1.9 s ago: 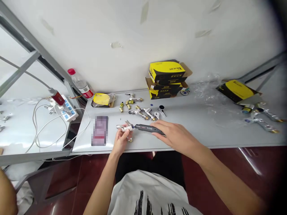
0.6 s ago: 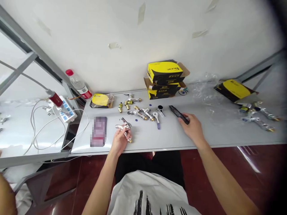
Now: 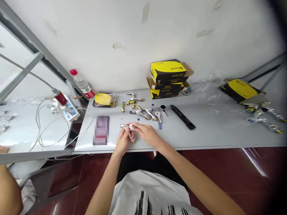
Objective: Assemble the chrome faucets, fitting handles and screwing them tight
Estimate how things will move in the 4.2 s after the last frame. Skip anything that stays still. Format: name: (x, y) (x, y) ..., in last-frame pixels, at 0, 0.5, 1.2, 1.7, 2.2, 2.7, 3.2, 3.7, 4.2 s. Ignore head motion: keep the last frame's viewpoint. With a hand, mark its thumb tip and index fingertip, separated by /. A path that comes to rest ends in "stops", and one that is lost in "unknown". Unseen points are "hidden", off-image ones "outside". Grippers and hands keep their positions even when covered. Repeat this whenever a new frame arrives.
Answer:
chrome faucet: (130, 129) (131, 129) (129, 128) (132, 128) (130, 125) (138, 125) stops
left hand: (128, 126)/(132, 124) (129, 127)/(131, 124) (128, 126)/(130, 123) (129, 127)/(131, 123) (136, 125)/(134, 130) (139, 128)/(138, 124) (136, 125)/(136, 125) (134, 127)/(134, 128) (134, 127)/(134, 128)
right hand: (136, 128)/(129, 126) (134, 132)/(132, 131) (140, 124)/(142, 135) (139, 120)/(139, 123) (147, 124)/(146, 121) (144, 129)/(141, 123) (159, 124)/(160, 118) (166, 130)/(158, 128) (160, 126)/(152, 126)

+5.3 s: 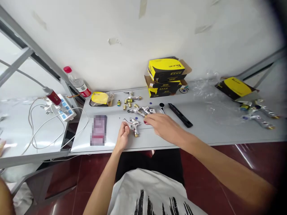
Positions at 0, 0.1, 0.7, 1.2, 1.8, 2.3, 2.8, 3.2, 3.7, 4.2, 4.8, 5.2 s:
small screwdriver with red and blue handle: (146, 122) (145, 122) (144, 120) (142, 119) (142, 118) (141, 118) (141, 117) (142, 114) (149, 104) (168, 117) (164, 121) (170, 125)
chrome faucet lever handle: (155, 113) (155, 113) (155, 113) (155, 113) (155, 113) (155, 113) (155, 113) (155, 113) (155, 113) (155, 113) (154, 119) (148, 120)
yellow and black hose connector: hidden hidden hidden hidden hidden hidden hidden hidden hidden hidden (124, 122) (113, 114)
left hand: (127, 125)/(127, 128) (127, 124)/(127, 128) (126, 124)/(127, 128) (126, 124)/(126, 127) (127, 124)/(126, 128) (126, 124)/(126, 128) (126, 123)/(126, 128) (126, 123)/(127, 127) (126, 117)/(125, 120) (134, 111)/(133, 113) (129, 122)/(128, 117) (131, 130)/(129, 124)
right hand: (152, 122)/(146, 125) (151, 122)/(144, 125) (147, 120)/(146, 123) (146, 119)/(145, 122) (146, 118)/(144, 122) (141, 120)/(140, 119) (141, 116)/(136, 116) (142, 116)/(137, 114) (147, 107)/(144, 104) (163, 117)/(162, 120) (152, 123)/(161, 125) (161, 125)/(167, 128)

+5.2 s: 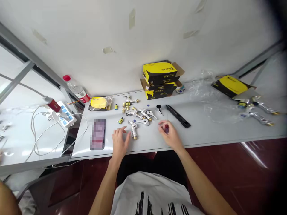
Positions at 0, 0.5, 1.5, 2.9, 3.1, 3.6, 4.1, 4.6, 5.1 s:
black utility knife: (178, 116) (178, 116) (178, 116) (178, 116) (178, 116) (178, 116) (178, 116) (178, 116) (173, 113)
chrome faucet: (130, 100) (130, 100) (128, 99) (144, 119) (153, 114) (152, 119) (149, 118) (126, 126) (125, 128)
small screwdriver with red and blue handle: (167, 126) (178, 126) (175, 122) hidden hidden hidden hidden (152, 121) (152, 121)
left hand: (129, 132)/(127, 127) (139, 136)/(139, 133) (121, 100)/(120, 100) (129, 121)/(134, 127) (124, 121)/(125, 122) (121, 117)/(116, 111) (127, 117)/(126, 111) (126, 122)/(123, 118) (123, 124)/(121, 122)
right hand: (158, 126)/(164, 129) (174, 124)/(176, 119) (170, 119)/(171, 115) (147, 121)/(146, 120) (151, 119)/(151, 120) (151, 122)/(149, 124) (148, 123)/(146, 121) (162, 119)/(161, 115) (174, 118)/(173, 113)

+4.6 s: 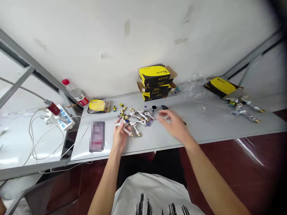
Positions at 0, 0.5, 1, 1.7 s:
black utility knife: (165, 108) (168, 114) (143, 127) (139, 126)
right hand: (158, 119)/(158, 116) (170, 118)/(169, 114) (151, 131)/(146, 125) (149, 131)/(143, 127)

